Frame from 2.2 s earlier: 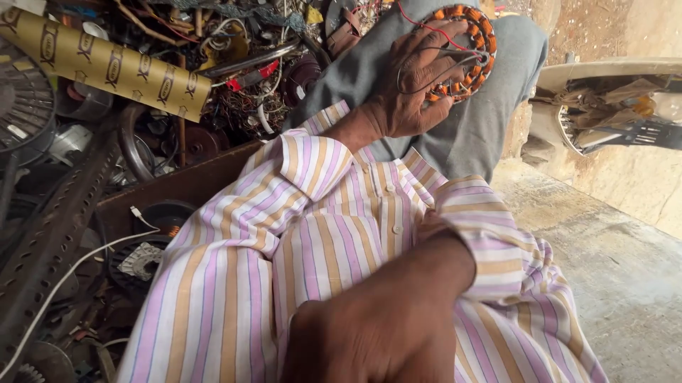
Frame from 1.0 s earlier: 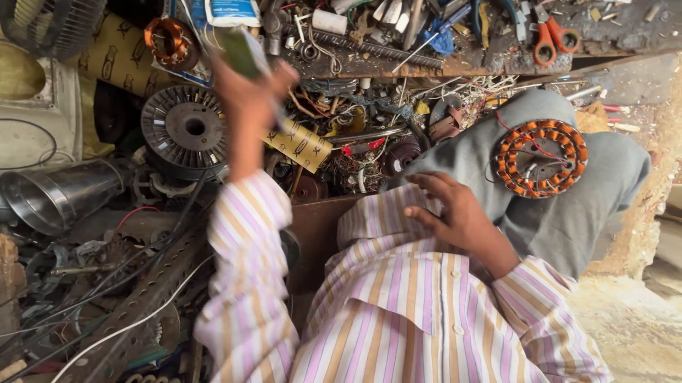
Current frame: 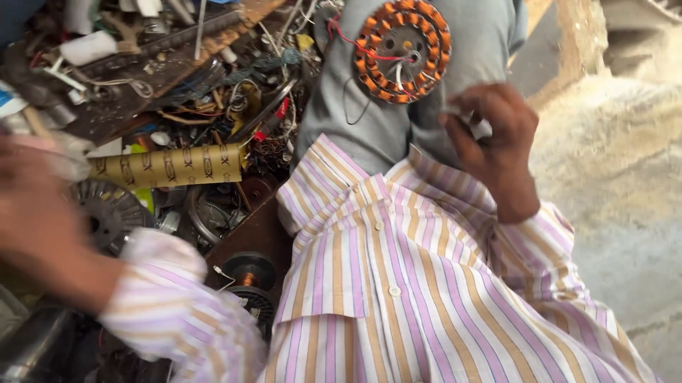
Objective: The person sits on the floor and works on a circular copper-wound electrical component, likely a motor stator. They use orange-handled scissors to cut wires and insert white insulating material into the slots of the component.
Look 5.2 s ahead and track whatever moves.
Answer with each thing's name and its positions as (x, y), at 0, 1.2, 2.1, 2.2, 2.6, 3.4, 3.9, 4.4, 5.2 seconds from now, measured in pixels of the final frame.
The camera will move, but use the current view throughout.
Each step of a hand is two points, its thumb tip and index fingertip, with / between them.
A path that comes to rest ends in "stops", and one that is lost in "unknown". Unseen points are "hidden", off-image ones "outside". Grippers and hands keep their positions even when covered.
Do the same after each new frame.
copper-wound motor stator: (402, 51) (393, 52) (388, 57) (387, 56) (385, 58) (379, 65) (377, 70) (370, 77) (366, 82)
left hand: (84, 148)/(22, 127) (403, 80)/(400, 70) (387, 90)/(385, 77) (388, 91)/(386, 78) (390, 89)/(387, 86) (383, 96)/(377, 88) (375, 98)/(371, 90) (367, 106)/(363, 99) (365, 112)/(361, 105)
right hand: (433, 121)/(445, 101) (441, 71)/(458, 51) (408, 96)/(407, 84) (408, 95)/(405, 84) (405, 97)/(409, 88) (394, 89)/(393, 93) (400, 107)/(395, 91) (396, 111)/(388, 99) (383, 109)/(386, 110)

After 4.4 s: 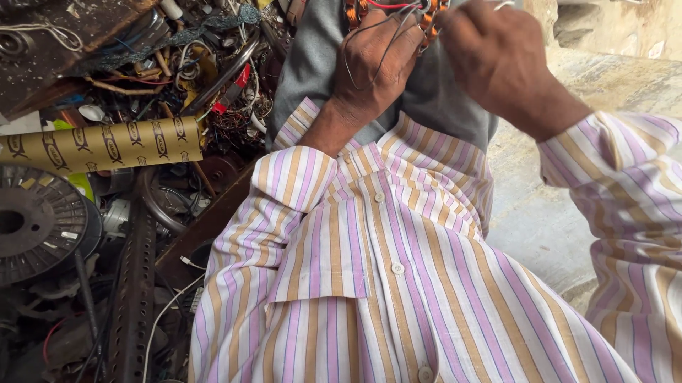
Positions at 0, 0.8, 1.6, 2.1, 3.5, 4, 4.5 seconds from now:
copper-wound motor stator: (396, 13) (391, 21) (399, 21) (393, 20) outside outside outside
left hand: (416, 39)/(416, 27) (413, 46)/(414, 35) (402, 58)/(401, 31) (418, 72)/(412, 42) (397, 32)/(406, 3) outside outside
right hand: (454, 43)/(445, 28) (428, 45)/(429, 47) (437, 34)/(448, 42) (440, 42)/(445, 42) (442, 31)/(448, 32) (437, 22)/(462, 48) (520, 49)/(507, 62)

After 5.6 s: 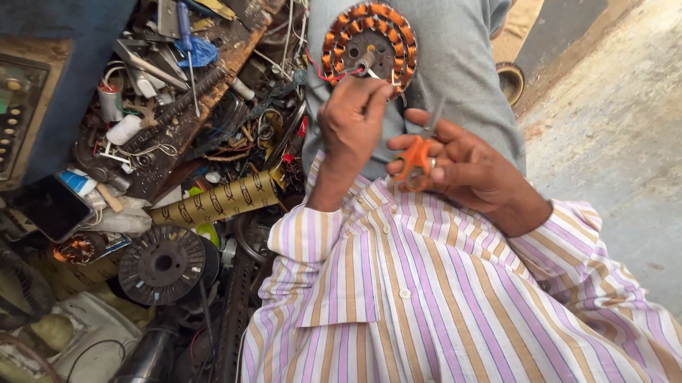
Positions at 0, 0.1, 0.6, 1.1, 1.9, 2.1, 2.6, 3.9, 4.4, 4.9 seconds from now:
copper-wound motor stator: (369, 51) (370, 52) (368, 54) (369, 51) (416, 31) (425, 27) (425, 27) (370, 36) (367, 39) (371, 44)
orange-handled scissors: (420, 152) (415, 149) (403, 138) (397, 128) (410, 102) (435, 123) (429, 174) (393, 150) stops
left hand: (389, 87)/(385, 82) (384, 89)/(381, 84) (382, 84)/(379, 83) (373, 86)/(372, 84) unknown
right hand: (438, 174)/(411, 116) (427, 176)/(403, 117) (412, 161)/(392, 130) (396, 152)/(383, 117) (382, 139)/(374, 116) (415, 166)/(396, 126) (398, 194)/(379, 150) (382, 73)/(376, 63) (381, 81)/(388, 63) (384, 75)/(368, 40)

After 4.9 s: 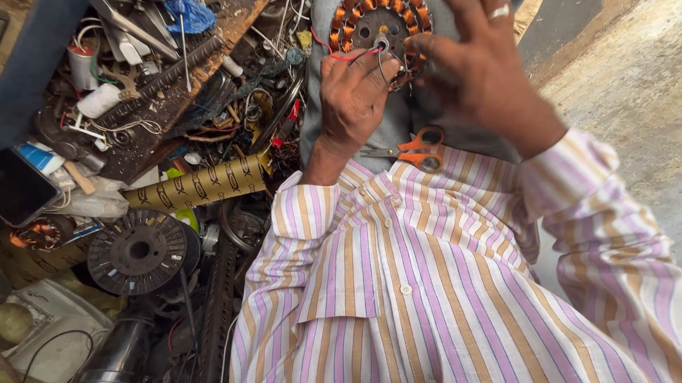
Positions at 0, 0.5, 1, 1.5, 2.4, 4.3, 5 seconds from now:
copper-wound motor stator: (380, 35) (368, 41) (367, 47) (361, 50) (358, 49) (372, 51) (378, 42)
left hand: (388, 78)/(396, 61) (400, 75)/(401, 63) (396, 77)/(403, 61) (395, 78)/(403, 64) (406, 76)/(418, 62) (415, 117)/(400, 87) (417, 55)/(407, 29)
right hand: (429, 82)/(422, 46) (419, 76)/(417, 57) (421, 73)/(423, 59) (420, 78)/(422, 64) (431, 72)/(432, 58) (501, 60)/(500, 53) (483, 55)/(484, 35)

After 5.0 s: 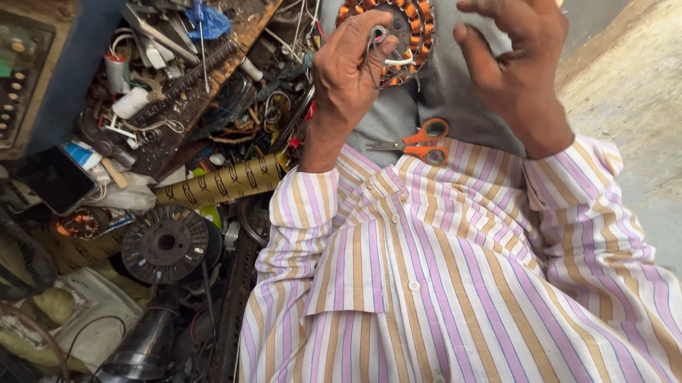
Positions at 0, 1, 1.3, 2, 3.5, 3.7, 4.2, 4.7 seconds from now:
copper-wound motor stator: (388, 37) (419, 155) (413, 154) (401, 115) (434, 147) (433, 146) (431, 143) (425, 132)
left hand: (398, 36)/(388, 10) (434, 179)/(427, 152) (422, 154)/(418, 138) (338, 70)/(359, 71) (352, 125)/(371, 108) (353, 123)/(369, 110) (355, 113)/(373, 95) (354, 103)/(368, 93)
right hand: (471, 33)/(468, 12) (440, 130)/(449, 119) (431, 123)/(448, 116) (475, 98)/(477, 93) (413, 216)/(481, 75) (416, 213)/(474, 72) (418, 205)/(471, 73) (392, 177)/(479, 101)

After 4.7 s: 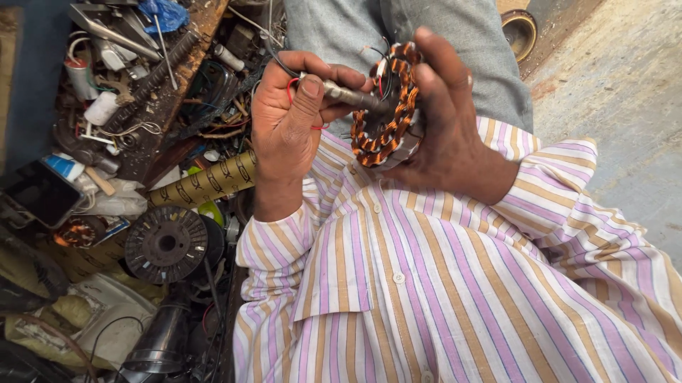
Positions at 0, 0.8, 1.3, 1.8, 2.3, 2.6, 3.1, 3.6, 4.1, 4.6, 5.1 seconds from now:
copper-wound motor stator: (388, 106) (406, 114) (404, 118) (376, 133) (373, 114) (378, 126) (373, 130) (377, 129) (394, 133) (388, 127) (387, 130)
left hand: (307, 81)/(323, 69) (321, 100)/(333, 85) (332, 94)/(344, 82) (374, 84)/(374, 87) (346, 82)/(357, 78) (363, 83)/(378, 75) (372, 102)/(379, 76) (396, 172)/(371, 150) (383, 144)/(369, 147) (393, 167)/(374, 151) (383, 159)/(381, 152)
right hand: (365, 158)/(430, 65) (397, 187)/(431, 40) (426, 177)/(412, 41) (434, 110)/(443, 79) (451, 84)/(449, 62) (429, 119)/(429, 107) (401, 148)/(405, 138) (389, 123)/(404, 123) (369, 91)/(383, 98) (378, 94)/(380, 87) (391, 200)/(390, 179)

